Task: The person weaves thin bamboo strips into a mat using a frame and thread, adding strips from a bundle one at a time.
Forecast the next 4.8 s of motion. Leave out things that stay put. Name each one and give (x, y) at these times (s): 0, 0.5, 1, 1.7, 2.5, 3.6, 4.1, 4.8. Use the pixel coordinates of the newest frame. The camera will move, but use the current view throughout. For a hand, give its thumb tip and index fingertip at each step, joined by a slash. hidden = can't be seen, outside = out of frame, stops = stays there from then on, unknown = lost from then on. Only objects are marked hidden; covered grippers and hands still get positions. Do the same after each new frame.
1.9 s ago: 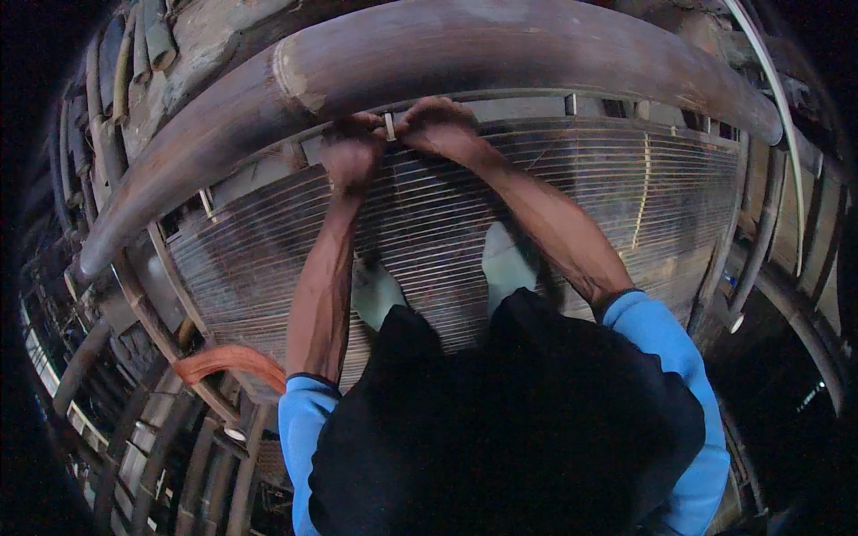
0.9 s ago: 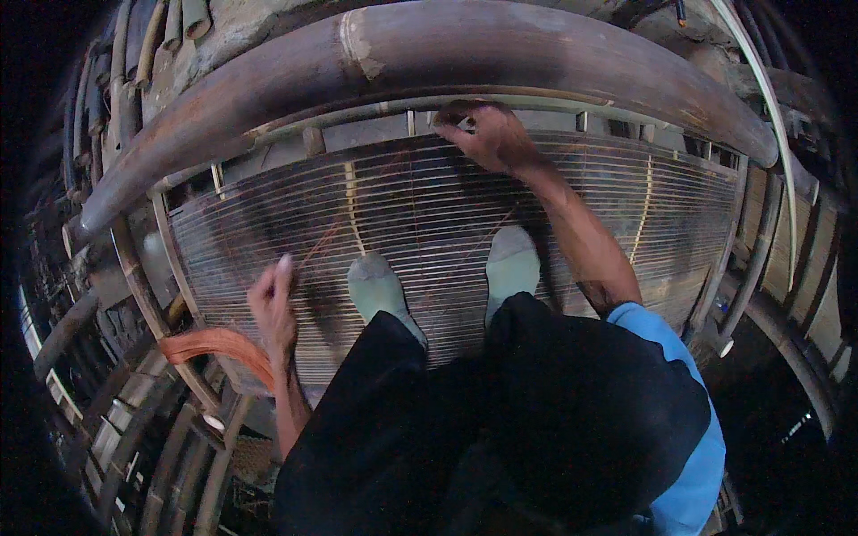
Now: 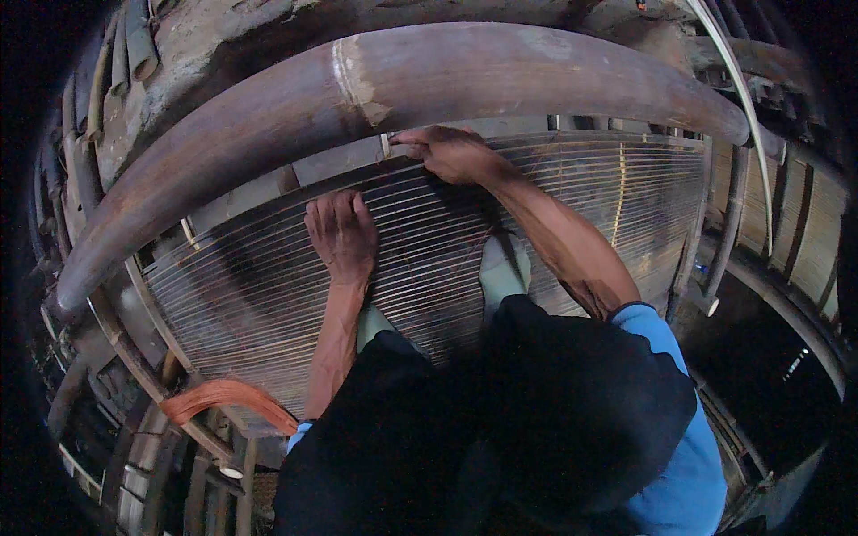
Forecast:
thin orange thread: (375, 182) (339, 183) (326, 234) (367, 256) hidden hidden hidden hidden
left hand: (360, 195)/(351, 187) (311, 206)/(326, 198) (267, 237)/(288, 269) (374, 309)/(364, 303) (201, 433)/(185, 427) (197, 250)/(187, 249) (190, 259)/(180, 253) (163, 260)/(158, 257)
right hand: (414, 150)/(401, 140) (416, 150)/(409, 152) (348, 229)/(349, 206) (364, 248)/(375, 230) (372, 314)/(375, 300) (291, 264)/(289, 228) (207, 220)/(233, 212) (216, 223)/(242, 217)

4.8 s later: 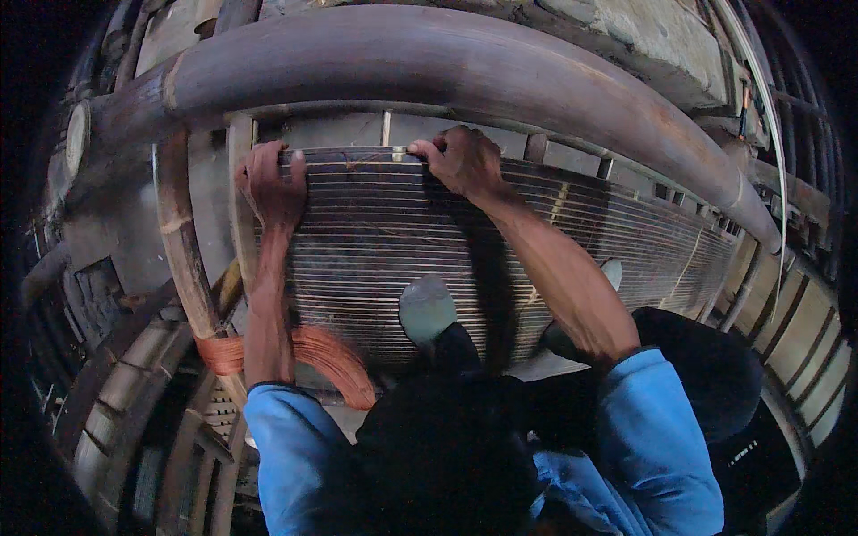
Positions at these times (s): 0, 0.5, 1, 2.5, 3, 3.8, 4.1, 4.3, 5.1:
thin orange thread: (355, 162) (362, 160) (329, 195) (367, 190) (330, 186) (359, 156) (367, 155) (350, 159) (359, 164)
left hand: (295, 151)/(284, 145) (364, 177)/(358, 172) (229, 249)/(241, 255) (309, 201)/(296, 186) (183, 448)/(189, 467) (328, 154)/(311, 143) (350, 180)/(333, 173) (334, 183)/(326, 177) (336, 200)/(328, 192)
right hand: (414, 145)/(434, 155) (411, 145)/(425, 145) (422, 138)/(442, 142) (407, 140)/(408, 132) (412, 138)/(430, 137) (414, 143)/(433, 151) (418, 143)/(436, 148) (401, 145)/(421, 146) (416, 142)/(441, 146)

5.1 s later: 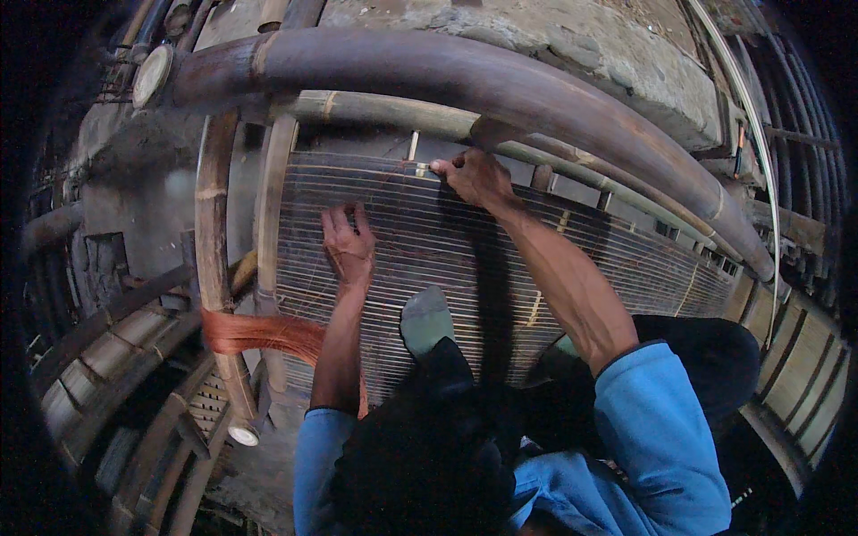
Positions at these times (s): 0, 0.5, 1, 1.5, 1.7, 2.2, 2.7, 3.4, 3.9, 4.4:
long thin bamboo strip: hidden hidden hidden hidden hidden hidden hidden hidden (782, 217) (715, 278)
left hand: (357, 211)/(352, 202) (350, 207)/(343, 205) (352, 214)/(351, 204) (347, 220)/(342, 218) (332, 203)/(340, 210) (255, 226)/(265, 254) (305, 194)/(283, 212) (358, 279)/(342, 259) (477, 236)/(479, 186) unknown
right hand: (435, 167)/(456, 174) (431, 166)/(448, 172) (433, 165)/(453, 168) (439, 164)/(452, 170) (433, 167)/(446, 174) (422, 174)/(431, 174) (641, 260)/(646, 244) (765, 225)/(766, 217) (778, 233)/(782, 231) (720, 303)/(720, 307)

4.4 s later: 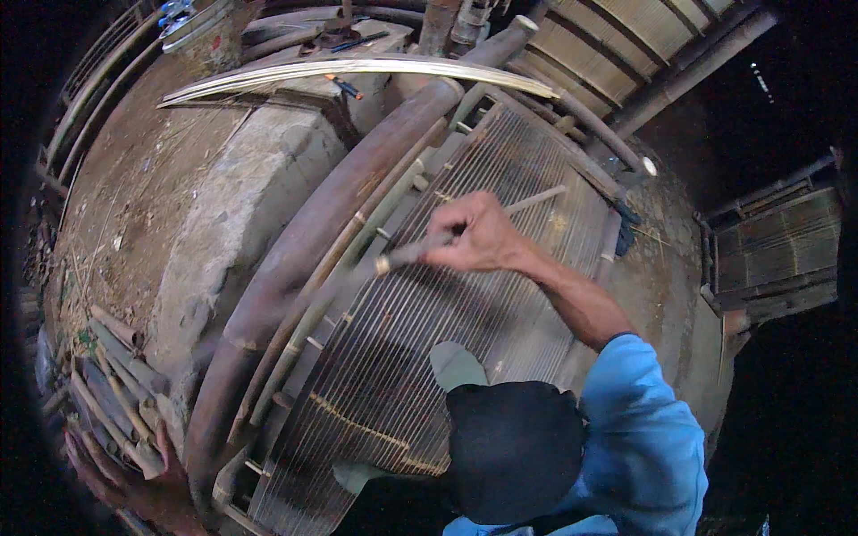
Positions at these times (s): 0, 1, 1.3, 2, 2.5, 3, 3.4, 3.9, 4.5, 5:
long thin bamboo strip: (383, 264) (371, 434) (382, 373) (361, 355) (366, 350) (367, 343) (395, 313) (307, 390) (299, 398) (298, 397)
left hand: (118, 432)/(80, 429) (354, 467)/(345, 463) (330, 491)/(326, 492) (303, 508)/(299, 511) (304, 499)/(299, 502) (304, 502)/(298, 506) (308, 483)/(302, 486) (277, 479)/(248, 478) (264, 483)/(241, 491) (268, 483)/(247, 491)
right hand: (425, 253)/(441, 241) (450, 197)/(441, 201) (465, 179)/(453, 187) (433, 187)/(427, 190) (437, 183)/(431, 189) (450, 169)/(443, 165) (462, 143)/(457, 145) (389, 260)/(378, 240) (342, 329)/(348, 307) (343, 330)/(348, 308)

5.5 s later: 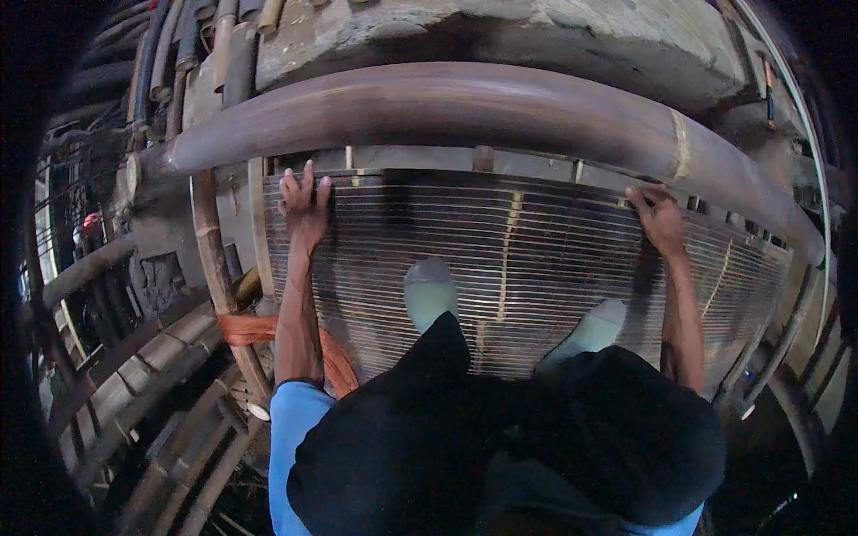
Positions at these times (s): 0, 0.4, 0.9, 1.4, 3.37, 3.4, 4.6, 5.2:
long thin bamboo strip: (512, 180) (521, 177) (524, 177) hidden hidden hidden (548, 187) (530, 178)
left hand: (341, 179)/(321, 157) (344, 180)/(319, 158) (338, 174)/(324, 164) (446, 194)/(431, 171) (325, 171)/(316, 175) (325, 171)/(316, 174) (331, 189)/(321, 183) (340, 198)/(337, 196)
right hand: (639, 195)/(646, 196) (634, 193)/(639, 192) (623, 187)/(629, 185) (638, 217)/(645, 198) (647, 210)/(660, 203) (645, 207)/(658, 200) (400, 171)/(406, 171) (421, 163)/(429, 156)

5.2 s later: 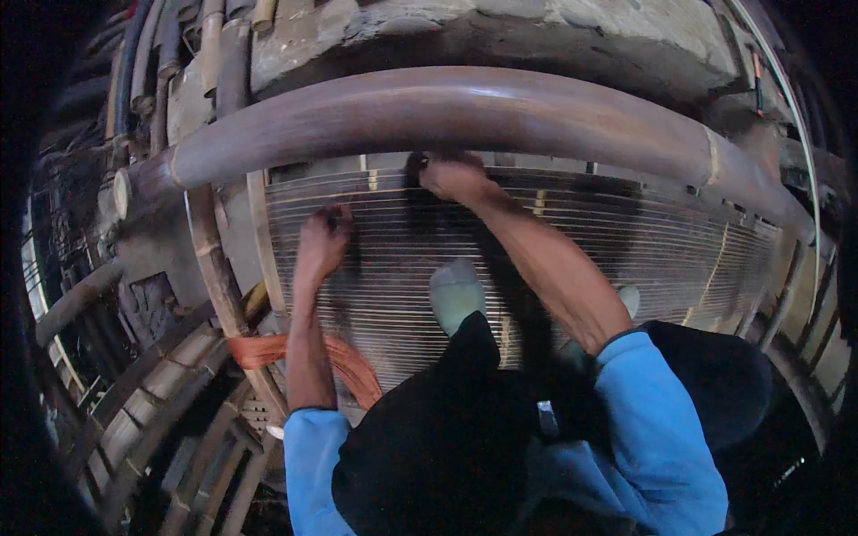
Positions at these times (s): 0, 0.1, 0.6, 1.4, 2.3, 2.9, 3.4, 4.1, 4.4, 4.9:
long thin bamboo strip: (536, 173) (539, 174) (549, 176) hidden (534, 177) (547, 171) (542, 171) (545, 172) (544, 172) (556, 170)
thin orange thread: (351, 204) (346, 209) hidden hidden (320, 210) (343, 188) (356, 174) (356, 184) (348, 191) hidden
left hand: (339, 210)/(334, 208) (322, 227)/(318, 229) (206, 223)/(205, 209) (310, 174)/(297, 165) (263, 256)/(260, 258) (242, 282)/(231, 279) (352, 183)/(330, 172) (334, 214)/(336, 227) (293, 211)/(309, 223) (258, 243)/(255, 249)
right hand: (422, 164)/(429, 156) (418, 163)/(421, 154) (389, 173)/(385, 162) (375, 192)/(370, 169) (381, 175)/(377, 159) (417, 160)/(431, 159) (414, 169)/(420, 156) (411, 164)/(424, 159) (407, 166)/(417, 164) (547, 155)/(552, 151)

